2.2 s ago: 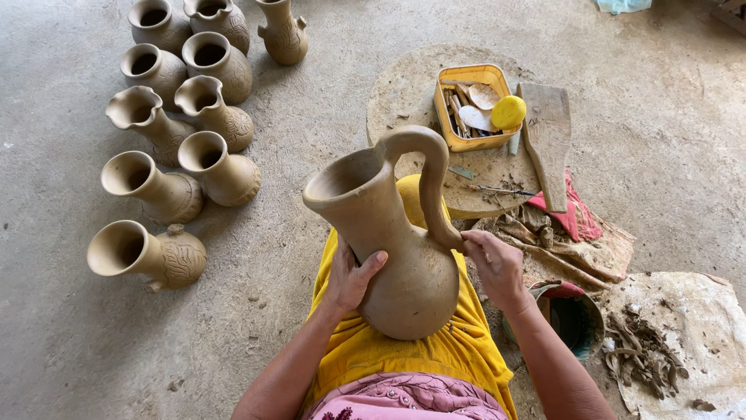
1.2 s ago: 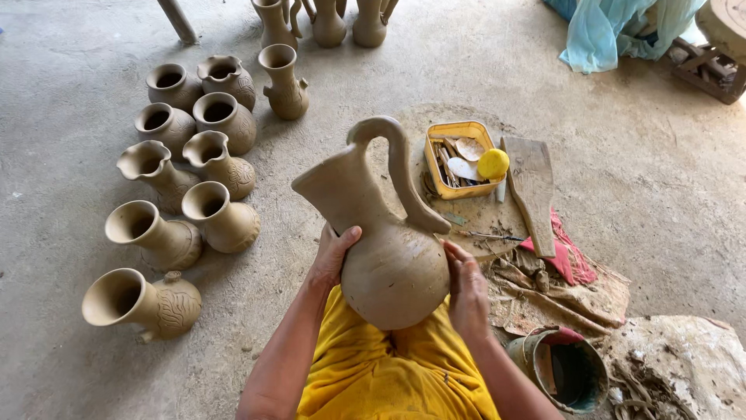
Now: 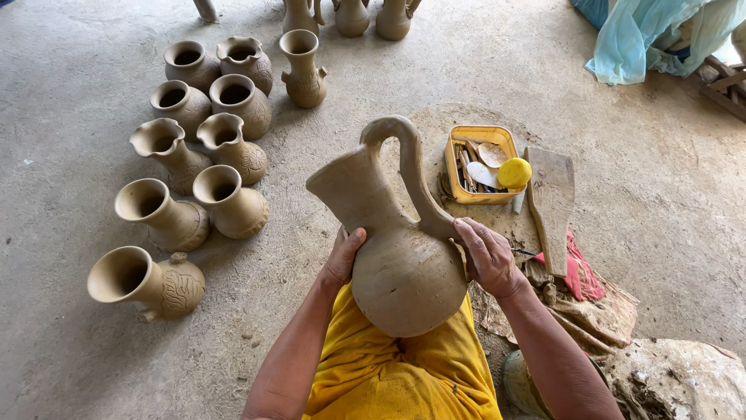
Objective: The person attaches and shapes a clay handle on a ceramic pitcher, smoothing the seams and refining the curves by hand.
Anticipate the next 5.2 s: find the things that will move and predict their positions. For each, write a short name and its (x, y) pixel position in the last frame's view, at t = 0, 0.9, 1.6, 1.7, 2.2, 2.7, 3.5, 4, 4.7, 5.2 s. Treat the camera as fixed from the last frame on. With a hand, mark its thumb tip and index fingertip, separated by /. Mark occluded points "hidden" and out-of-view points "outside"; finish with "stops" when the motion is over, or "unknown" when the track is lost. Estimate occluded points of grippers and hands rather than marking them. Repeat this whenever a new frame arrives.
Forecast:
left hand: (362, 232)/(366, 209) (363, 237)/(366, 212) (361, 237)/(364, 210) (360, 239)/(363, 210) (361, 237)/(362, 212) (363, 237)/(366, 214) (370, 241)/(370, 211) stops
right hand: (462, 238)/(460, 221) (465, 242)/(462, 223) (458, 243)/(464, 224) (460, 240)/(463, 225) (458, 245)/(458, 223) (460, 240)/(457, 221) (478, 238)/(474, 233) (469, 241)/(471, 232) (466, 241)/(469, 228) (464, 247)/(468, 229)

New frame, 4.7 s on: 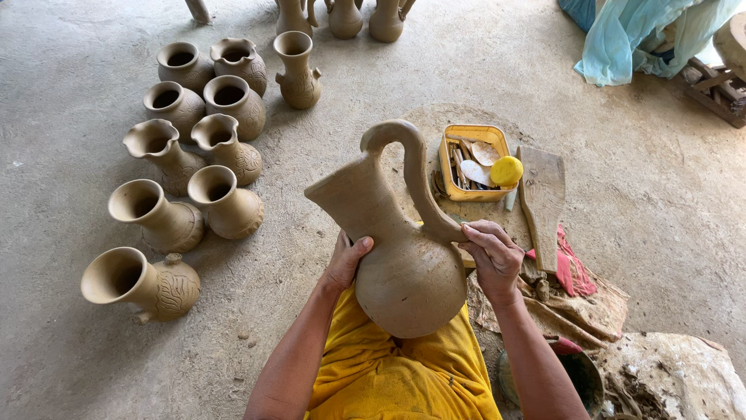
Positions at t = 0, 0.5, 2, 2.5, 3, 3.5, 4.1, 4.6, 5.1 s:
right hand: (462, 240)/(465, 227) (460, 246)/(464, 228) (468, 233)/(481, 235) (456, 238)/(461, 229) (466, 249)/(472, 249) (484, 238)/(485, 223) (453, 237)/(459, 229) (458, 253)/(463, 248) (505, 250)/(506, 236)

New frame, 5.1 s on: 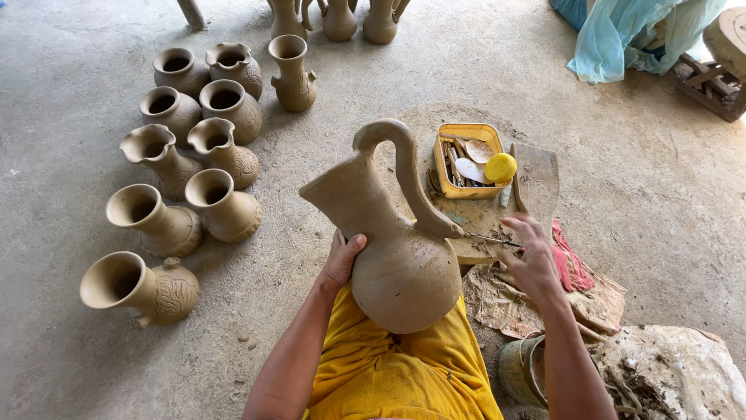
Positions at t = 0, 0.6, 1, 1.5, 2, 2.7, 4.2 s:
right hand: (500, 246)/(502, 231) (461, 254)/(462, 229) (442, 257)/(452, 226) (471, 251)/(453, 224) (457, 248)/(459, 221) (440, 215)/(449, 229) (447, 246)/(445, 233)

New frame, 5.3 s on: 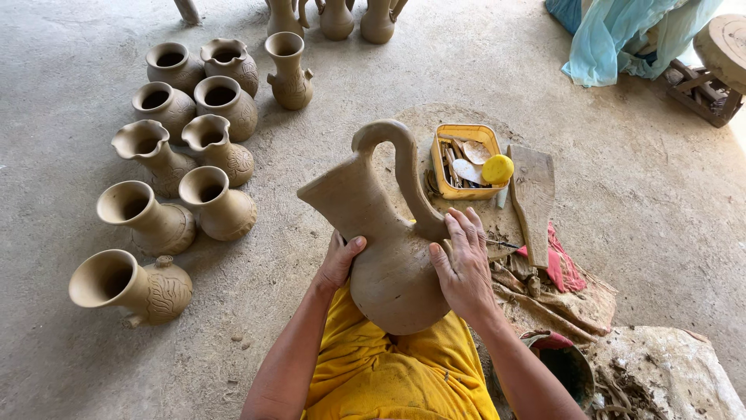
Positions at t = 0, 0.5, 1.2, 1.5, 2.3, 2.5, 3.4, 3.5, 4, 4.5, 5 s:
right hand: (430, 244)/(450, 214) (454, 272)/(471, 231) (430, 253)/(433, 217) (463, 244)/(467, 229) (453, 237)/(457, 220) (460, 239)/(461, 221) (462, 230)/(459, 223) (461, 227)/(458, 220) (461, 238)/(466, 226) (469, 230)/(471, 216) (456, 232)/(454, 229)

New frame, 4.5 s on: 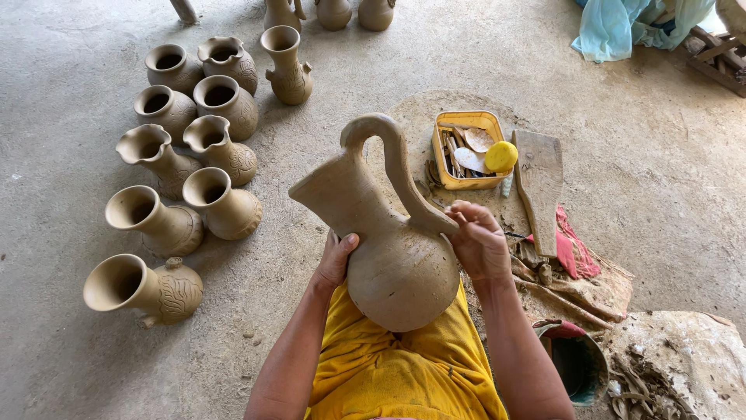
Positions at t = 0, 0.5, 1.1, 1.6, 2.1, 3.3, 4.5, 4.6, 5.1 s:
clay pitcher with large curved handle: (384, 231) (383, 231) (382, 233) (382, 232) (384, 235) (395, 241) (385, 230) stops
left hand: (354, 239)/(355, 210) (354, 241)/(357, 209) (354, 241)/(355, 210) (353, 239)/(358, 211) (354, 244)/(359, 213) (364, 252)/(362, 217) (362, 222)/(345, 190) (376, 274)/(341, 217) (373, 267)/(340, 222)
right hand: (467, 227)/(469, 212) (454, 229)/(452, 226) (437, 258)/(449, 221) (405, 241)/(429, 204) (478, 226)/(454, 222) (476, 277)/(460, 243) (416, 282)/(429, 201) (418, 282)/(430, 201) (411, 312)/(443, 200)

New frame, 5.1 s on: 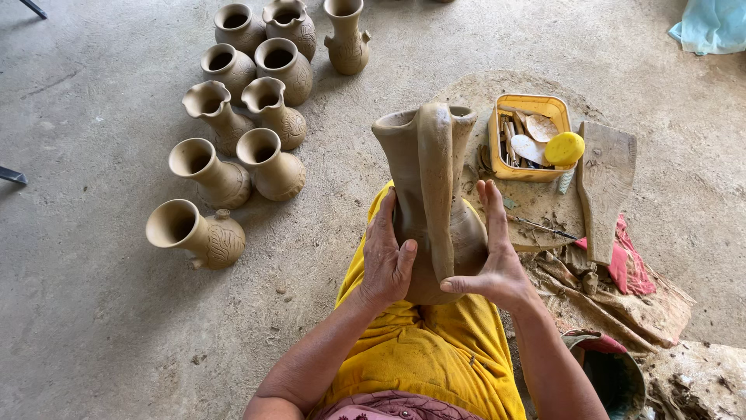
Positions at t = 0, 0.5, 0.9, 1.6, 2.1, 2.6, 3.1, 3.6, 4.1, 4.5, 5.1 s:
left hand: (412, 242)/(384, 193) (415, 238)/(386, 196) (417, 242)/(388, 197) (426, 285)/(393, 197) (437, 302)/(408, 231) (435, 287)/(410, 221) (439, 291)/(416, 212) (449, 304)/(425, 223) (456, 307)/(430, 231) (458, 305)/(434, 232) (461, 311)/(437, 240)
right hand: (444, 292)/(495, 183) (444, 279)/(492, 168) (443, 267)/(498, 156) (461, 280)/(455, 247) (456, 282)/(452, 250) (459, 295)/(451, 270) (465, 283)/(475, 204) (460, 275)/(472, 203) (457, 262)/(473, 193) (458, 255)/(473, 191) (461, 266)/(485, 193)

